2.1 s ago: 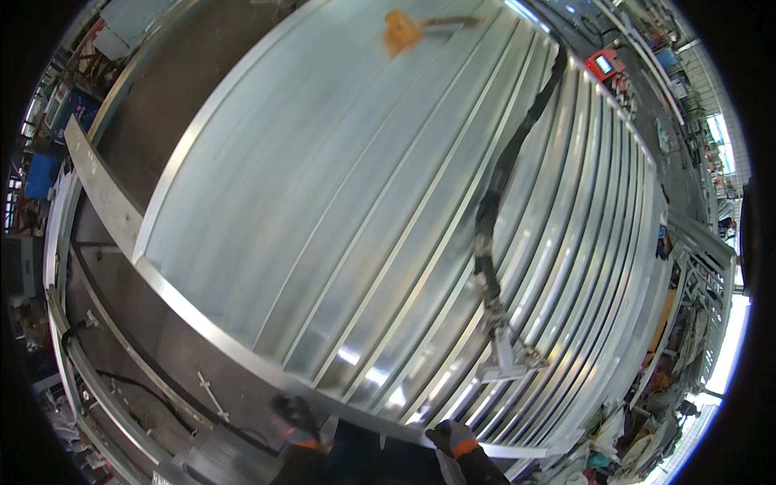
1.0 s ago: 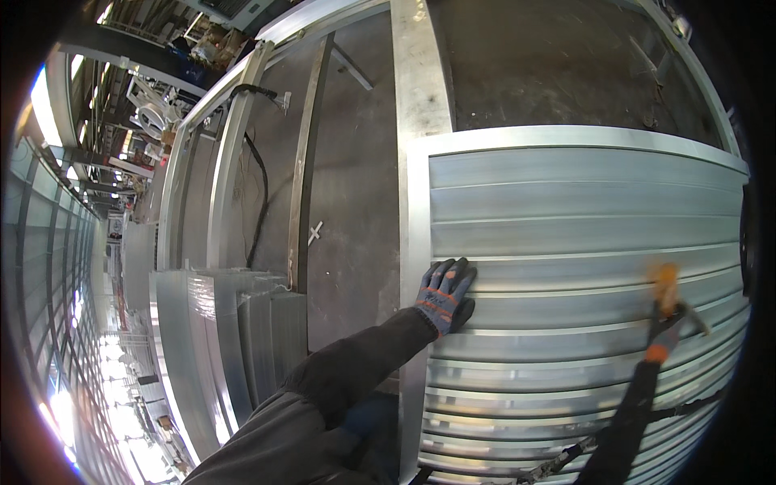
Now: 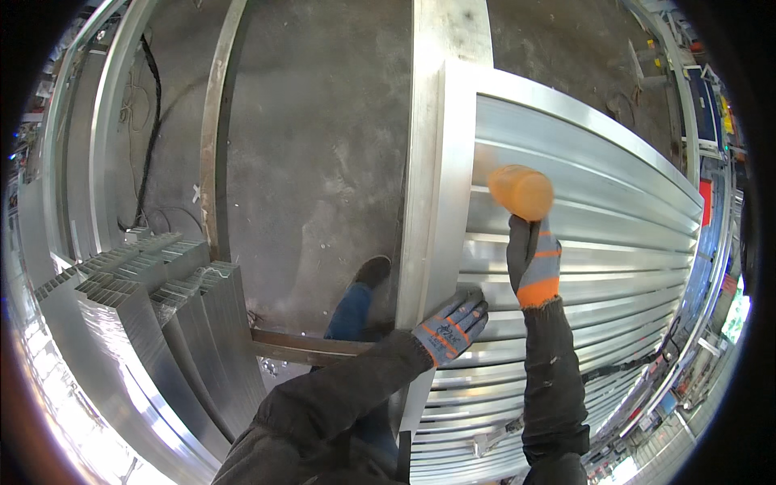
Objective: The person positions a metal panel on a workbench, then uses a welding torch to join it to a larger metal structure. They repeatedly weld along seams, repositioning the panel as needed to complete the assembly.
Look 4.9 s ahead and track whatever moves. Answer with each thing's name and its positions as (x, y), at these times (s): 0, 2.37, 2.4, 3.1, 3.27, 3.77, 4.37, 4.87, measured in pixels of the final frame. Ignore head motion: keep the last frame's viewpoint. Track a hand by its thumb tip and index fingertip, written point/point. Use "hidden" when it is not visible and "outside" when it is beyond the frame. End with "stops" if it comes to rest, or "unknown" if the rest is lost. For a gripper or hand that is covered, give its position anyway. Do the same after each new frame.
orange mallet with wooden handle: (523, 194) (469, 411) (471, 419) (460, 439) (441, 458) (354, 432) (358, 455) outside
left hand: (469, 338)/(483, 317) (394, 424)/(411, 417) (393, 423)/(411, 417) (420, 422)/(431, 408) (461, 404)/(476, 384) outside outside (406, 427)/(422, 426)
right hand: (516, 219)/(514, 221) (435, 412)/(449, 401) (436, 415)/(451, 405) (437, 427)/(440, 422) (414, 447)/(419, 442) (349, 432)/(358, 429) (347, 456)/(351, 451) outside/(384, 483)

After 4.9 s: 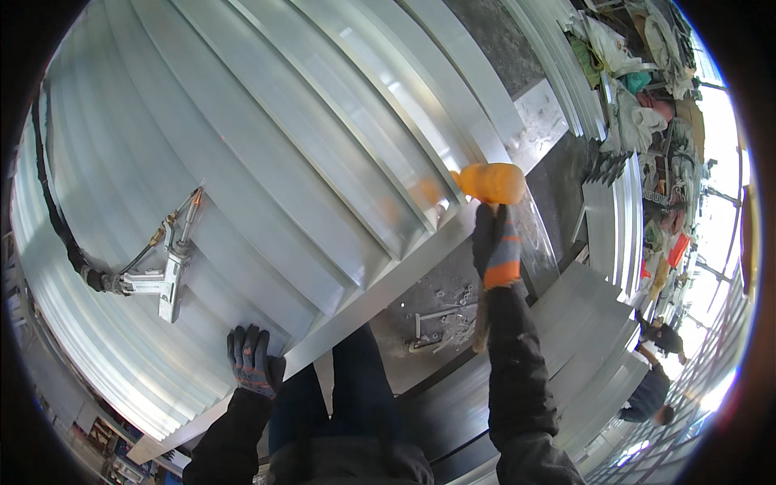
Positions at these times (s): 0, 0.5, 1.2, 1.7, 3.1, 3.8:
orange mallet with wooden handle: (491, 186) (457, 229) (442, 268) (456, 274) (399, 300) (368, 321)
left hand: (275, 357)/(263, 334) (289, 361)/(276, 336) (303, 383)/(295, 357) (289, 416)/(273, 393) (216, 390)/(197, 377) (217, 390)/(201, 378)
right hand: (488, 207)/(487, 206) (472, 241)/(461, 234) (449, 288)/(439, 285) (452, 292)/(434, 286) (434, 306)/(421, 310) (396, 337)/(396, 328)

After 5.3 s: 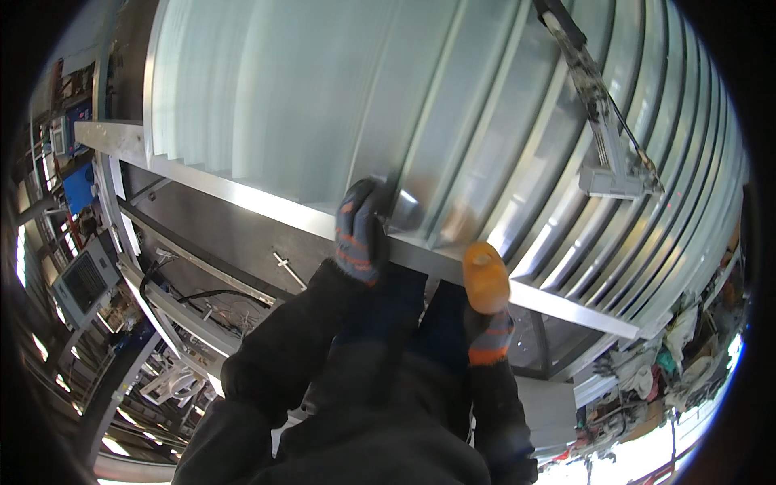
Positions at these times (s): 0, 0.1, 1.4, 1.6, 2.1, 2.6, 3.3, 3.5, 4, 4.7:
orange mallet with wooden handle: (486, 279) (495, 282) (707, 86) (705, 74) stops
silver welding torch with black cable: (611, 170) (611, 170) (607, 170) (601, 168) (631, 391) (601, 454) (695, 339) (659, 362) (566, 327) (563, 334)
left hand: (373, 222)/(378, 192) (343, 228)/(341, 198) (552, 111)/(562, 98) (536, 87)/(551, 70) (574, 380)/(580, 349) (614, 267)/(603, 233) (381, 274)/(380, 253) (507, 360)/(525, 306) (458, 310)/(466, 286) (469, 324)/(476, 300)
right hand: (469, 304)/(481, 292) (474, 300)/(484, 288) (696, 115)/(690, 101) (578, 207)/(573, 195) (589, 327)/(593, 283) (585, 444)/(602, 427) (680, 335)/(686, 295) (644, 345)/(641, 334) (551, 313)/(555, 308) (542, 310)/(545, 307)

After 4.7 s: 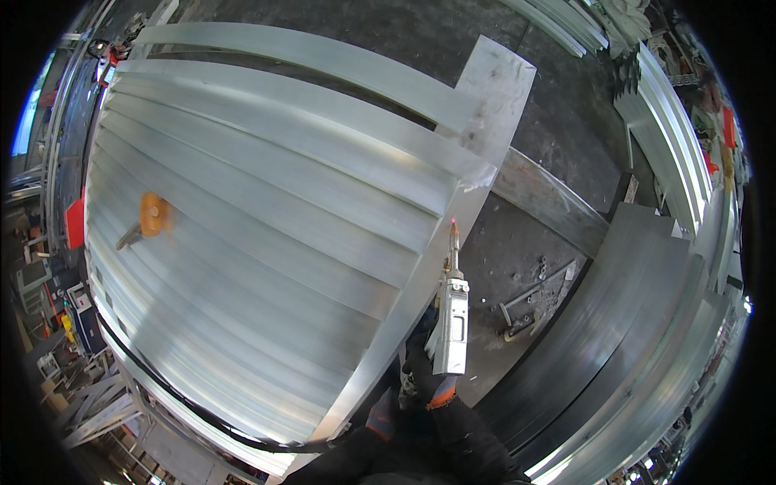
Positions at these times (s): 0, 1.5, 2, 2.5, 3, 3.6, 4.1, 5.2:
silver welding torch with black cable: (451, 325) (488, 275) (377, 291) (499, 277) (511, 274) (499, 266) (510, 275) (385, 230)
left hand: (412, 403)/(405, 385) (437, 374)/(430, 364) (387, 417)/(388, 391) (429, 401)/(419, 389) (439, 389)/(431, 375) (431, 377)/(430, 367) (447, 397)/(443, 381) (347, 397)/(348, 387)
right hand: (413, 349)/(418, 337) (487, 292)/(466, 294) (358, 367)/(399, 295) (476, 310)/(443, 307) (495, 299)/(468, 300) (485, 286)/(467, 288) (508, 301)/(468, 302) (341, 294)/(385, 250)

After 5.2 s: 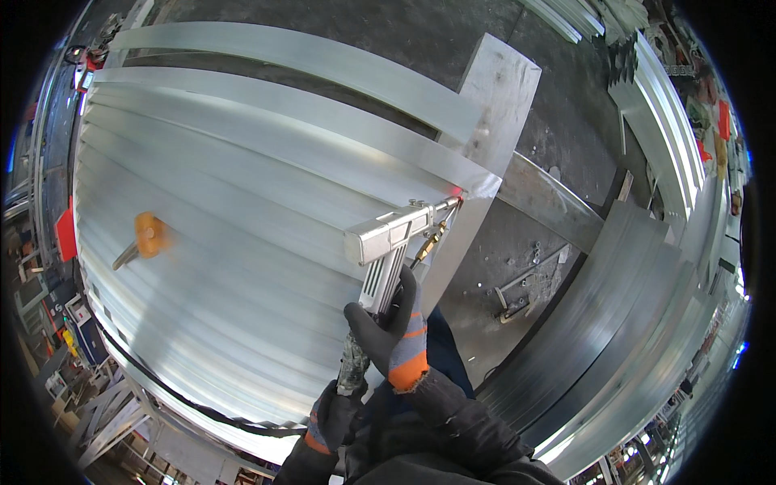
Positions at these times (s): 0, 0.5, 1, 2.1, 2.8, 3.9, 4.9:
silver welding torch with black cable: (389, 240) (385, 236) (388, 232) (383, 243) (380, 253) (360, 267) (372, 263)
left hand: (362, 399)/(361, 388) (346, 391)/(346, 387) (346, 398)/(341, 395) (343, 406)/(345, 398) (336, 406)/(343, 403) (331, 418)/(336, 412) (335, 407)/(343, 408)
right hand: (354, 313)/(393, 265) (344, 301)/(389, 257) (347, 299)/(393, 254) (345, 310)/(385, 265) (342, 323)/(380, 280) (323, 343)/(372, 292) (336, 333)/(377, 289)

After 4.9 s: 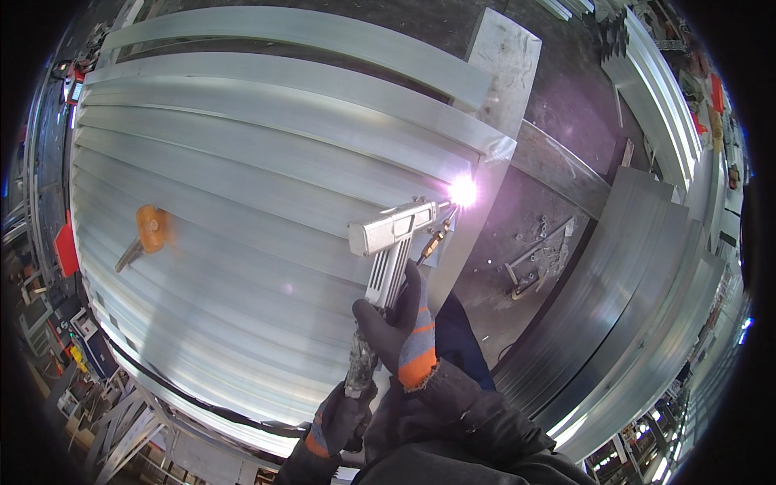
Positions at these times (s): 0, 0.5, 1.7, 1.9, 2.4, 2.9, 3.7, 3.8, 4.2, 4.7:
silver welding torch with black cable: (393, 234) (389, 241) (384, 260) (382, 261) (376, 269) (380, 269) (381, 268) (381, 269) (379, 274) (377, 282)
left hand: (364, 391)/(371, 392) (362, 397)/(369, 397) (361, 415)/(366, 408) (356, 414)/(366, 407) (348, 421)/(361, 409) stops
right hand: (363, 309)/(400, 259) (358, 315)/(400, 265) (353, 336)/(393, 287) (353, 339)/(392, 288) (347, 349)/(388, 295) (350, 343)/(386, 296) (349, 341)/(388, 295) (349, 343)/(388, 295) (347, 347)/(385, 300) (345, 354)/(383, 308)

